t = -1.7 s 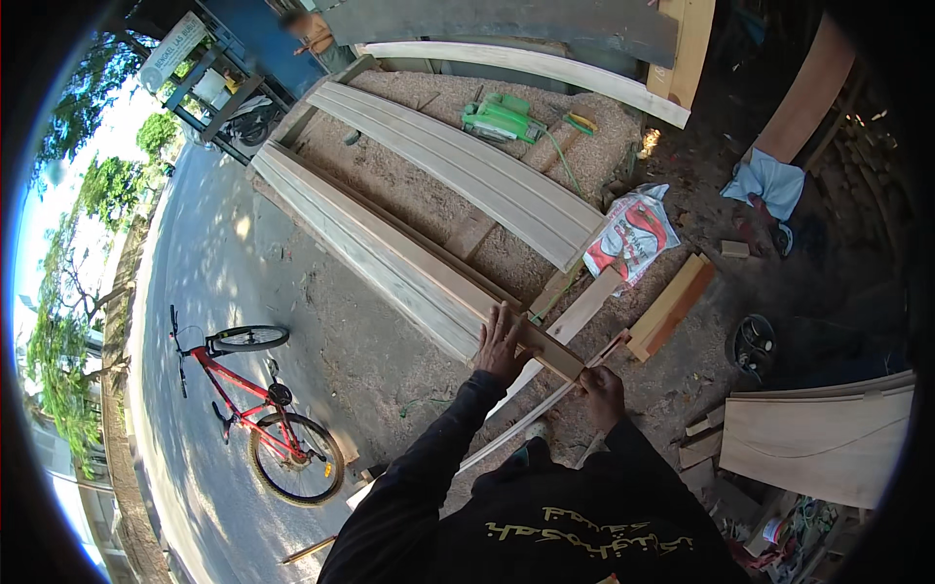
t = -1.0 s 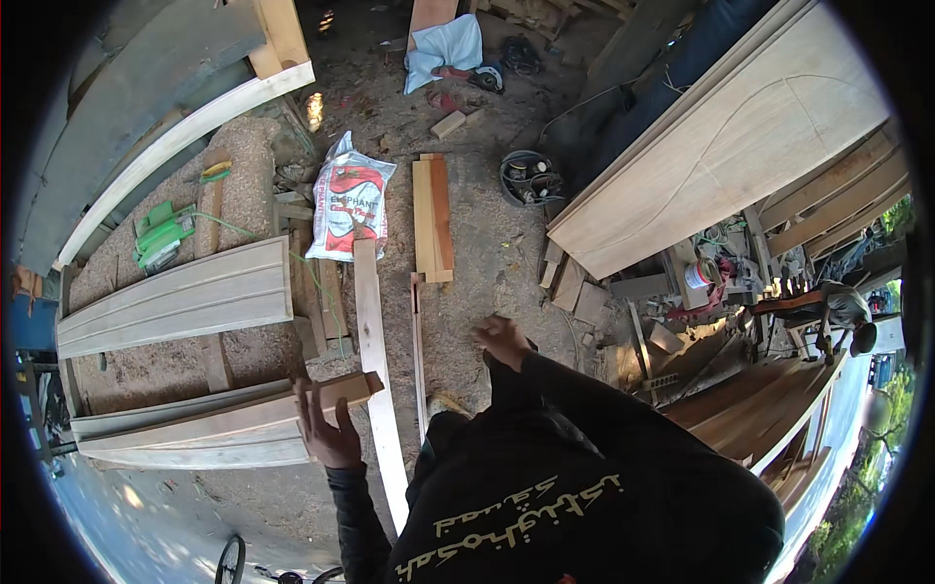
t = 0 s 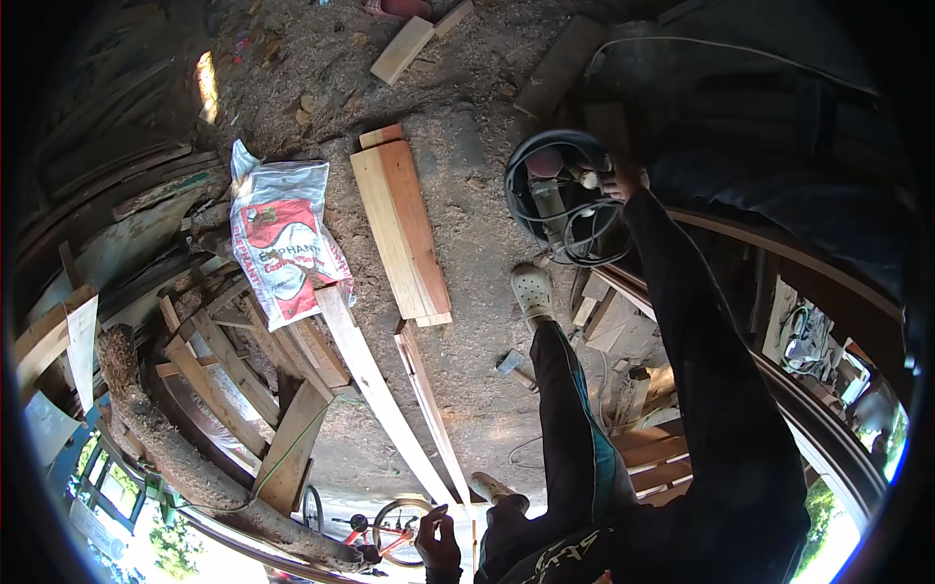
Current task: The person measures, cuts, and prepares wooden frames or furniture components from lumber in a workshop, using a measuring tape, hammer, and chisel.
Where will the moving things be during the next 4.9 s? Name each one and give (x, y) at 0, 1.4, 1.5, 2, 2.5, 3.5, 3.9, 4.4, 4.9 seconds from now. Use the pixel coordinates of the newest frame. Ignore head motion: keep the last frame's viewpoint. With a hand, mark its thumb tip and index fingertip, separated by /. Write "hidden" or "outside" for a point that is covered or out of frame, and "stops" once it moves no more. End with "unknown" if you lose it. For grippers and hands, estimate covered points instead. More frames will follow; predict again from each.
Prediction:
long grooved wooden beam with tenon end: (248, 550) (248, 550) (248, 550) (248, 550) (248, 550) (267, 523) stops
wooden-handled chisel: (599, 180) (649, 221) (709, 232) (541, 399) (619, 473) outside outside outside outside
left hand: (444, 519)/(444, 517) (446, 508)/(444, 502) (462, 512)/(459, 504) (469, 541)/(463, 535) outside (342, 559)/(317, 554) (337, 563)/(322, 563) (317, 558)/(307, 558) (317, 561)/(308, 560)
right hand: (610, 153)/(602, 167) (710, 210)/(710, 189) (787, 205)/(778, 163) (550, 414)/(526, 376) (610, 470)/(618, 467) outside outside outside outside

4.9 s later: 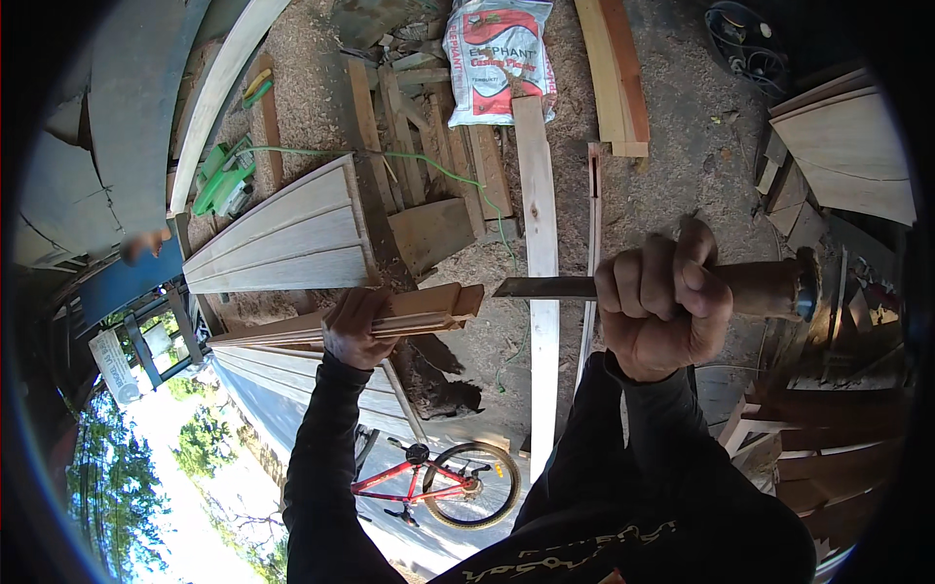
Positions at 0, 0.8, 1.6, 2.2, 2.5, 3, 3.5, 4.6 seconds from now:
wooden-handled chisel: (657, 288) (656, 294) (643, 302) (610, 291) (608, 300) (609, 291) (587, 276) (614, 312)
right hand: (692, 278)/(687, 280) (738, 318)/(731, 313) (721, 328)/(714, 324) (646, 283)/(645, 297) (642, 304)/(647, 311) (655, 294)/(651, 312) (616, 276)/(617, 273) (654, 325)/(657, 330)

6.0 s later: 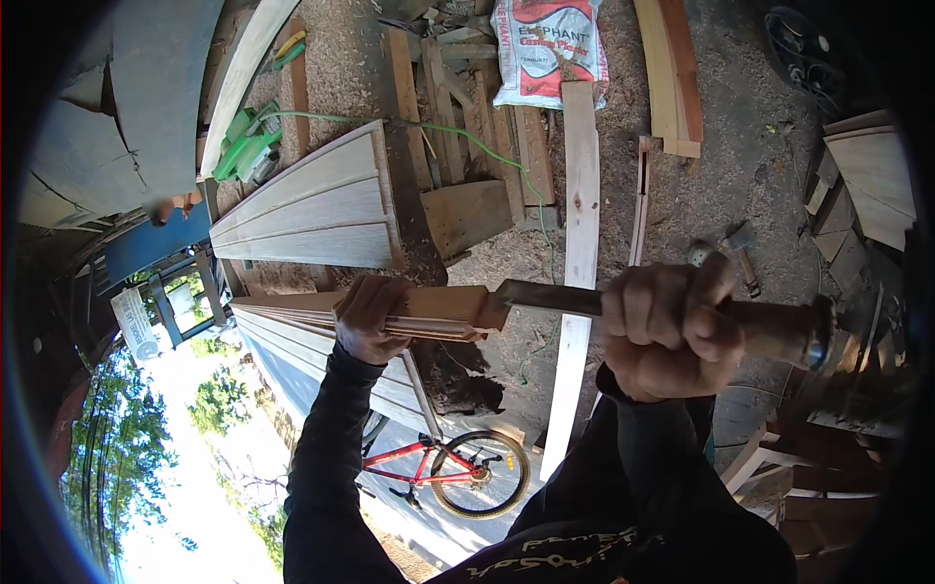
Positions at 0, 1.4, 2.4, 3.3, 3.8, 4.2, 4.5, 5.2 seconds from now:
long grooved wooden beam with tenon end: (365, 311) (362, 305) (358, 317) (369, 316) (366, 319) (345, 310) (300, 316) (294, 316)
wooden-handled chisel: (665, 314) (731, 294) (657, 295) (712, 302) (652, 234) (565, 319) (573, 269) (624, 261)
left hand: (420, 312)/(411, 288) (438, 295)/(419, 282) (441, 314)/(417, 291) (435, 316)/(419, 295) (438, 314)/(421, 296) (441, 311)/(422, 287) (458, 295)/(422, 256) (473, 444)/(436, 436)
right hand: (697, 322)/(702, 319) (810, 296)/(799, 297) (702, 269)/(699, 287) (783, 292)/(773, 305) (692, 161)/(668, 189) (524, 360)/(514, 315) (533, 305)/(540, 286) (558, 279)/(567, 275)

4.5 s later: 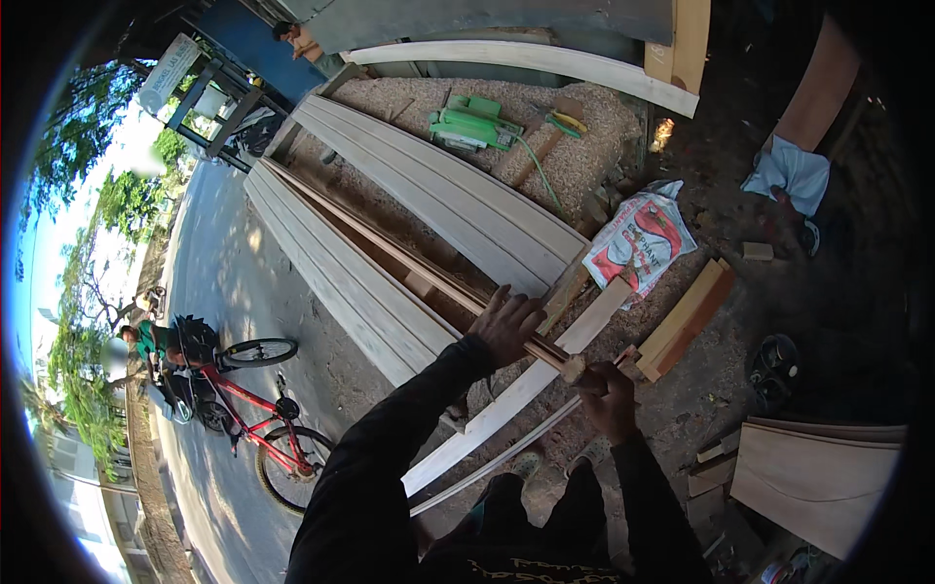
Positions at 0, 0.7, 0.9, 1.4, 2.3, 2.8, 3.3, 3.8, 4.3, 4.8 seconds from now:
long grooved wooden beam with tenon end: (409, 260) (384, 249) (382, 252) (363, 234) (374, 237) (374, 237) (374, 237) (374, 237) hidden hidden
wooden-handled chisel: (592, 381) (617, 394) (614, 396) (565, 344) (411, 227) (411, 227) (411, 227) (411, 227) hidden hidden
left hand: (526, 347)/(542, 315) (460, 438)/(437, 416) (438, 430)/(419, 414) (439, 428)/(423, 418) (426, 484)/(422, 480) (491, 475)/(488, 462) (612, 409)/(603, 399) (701, 339)/(688, 334) (770, 233)/(762, 232) (752, 213)/(737, 210)
right hand: (580, 382)/(591, 376) (593, 379)/(595, 381) (588, 384)/(590, 382) (534, 340)/(539, 343) (467, 274)/(470, 233) outside (730, 478)/(729, 474) (837, 400)/(834, 404) (822, 341)/(820, 341) (840, 281)/(838, 277)

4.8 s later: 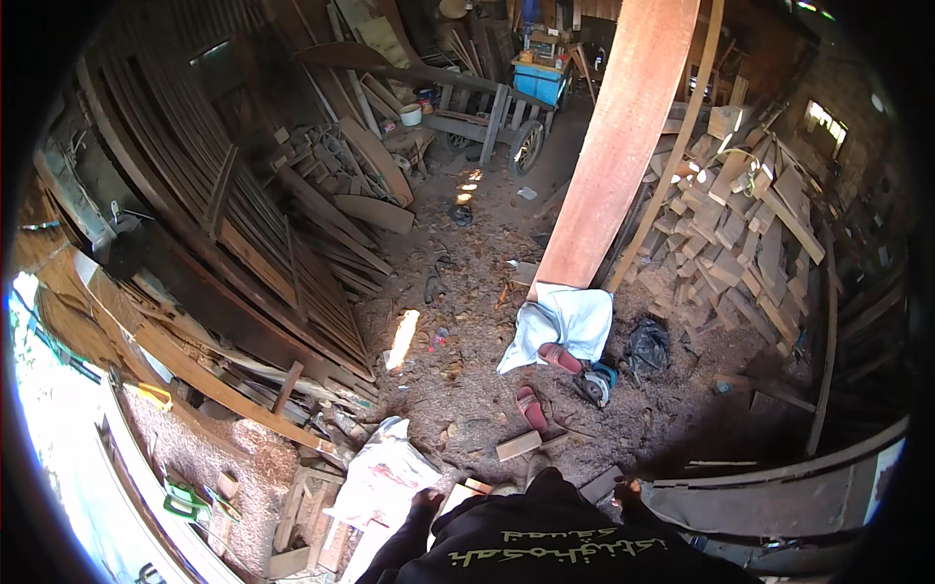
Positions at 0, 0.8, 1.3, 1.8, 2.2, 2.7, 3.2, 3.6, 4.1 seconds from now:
left hand: (446, 495)/(435, 490) (451, 417)/(435, 414) (403, 342)/(400, 346) (442, 247)/(439, 252) (486, 184)/(483, 186) (554, 113)/(555, 114) (548, 82)/(546, 83) (521, 75)/(515, 72) (490, 98)/(481, 93)
right hand: (613, 486)/(613, 479) (619, 408)/(609, 424) (556, 345)/(561, 350) (565, 276)/(564, 274) (563, 168)/(564, 170) (605, 191)/(601, 193) (615, 94)/(614, 97) (574, 89)/(574, 90) (494, 71)/(490, 69)

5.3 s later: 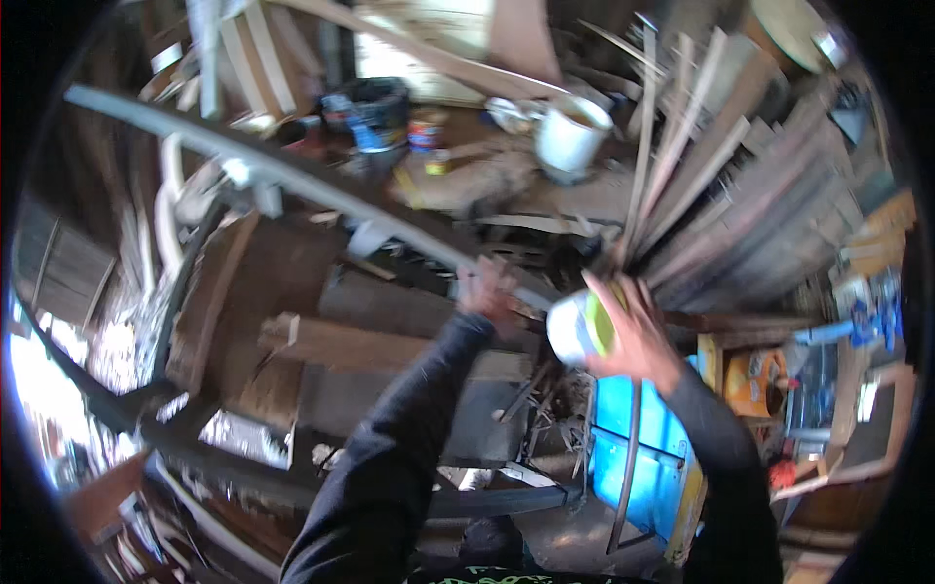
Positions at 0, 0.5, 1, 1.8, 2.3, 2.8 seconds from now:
small white tub with lime-green lid: (581, 327) (294, 573) (159, 515) (69, 424) (57, 412) (52, 438)
left hand: (521, 325)/(517, 279) (272, 558)/(309, 541) (145, 526)/(146, 497) (68, 445)/(67, 425) (56, 427)/(56, 409) unknown
right hand: (593, 359)/(592, 277) outside/(235, 565) (148, 527)/(112, 485) (138, 348)/(140, 346) (111, 306)/(114, 305) (45, 372)/(46, 371)

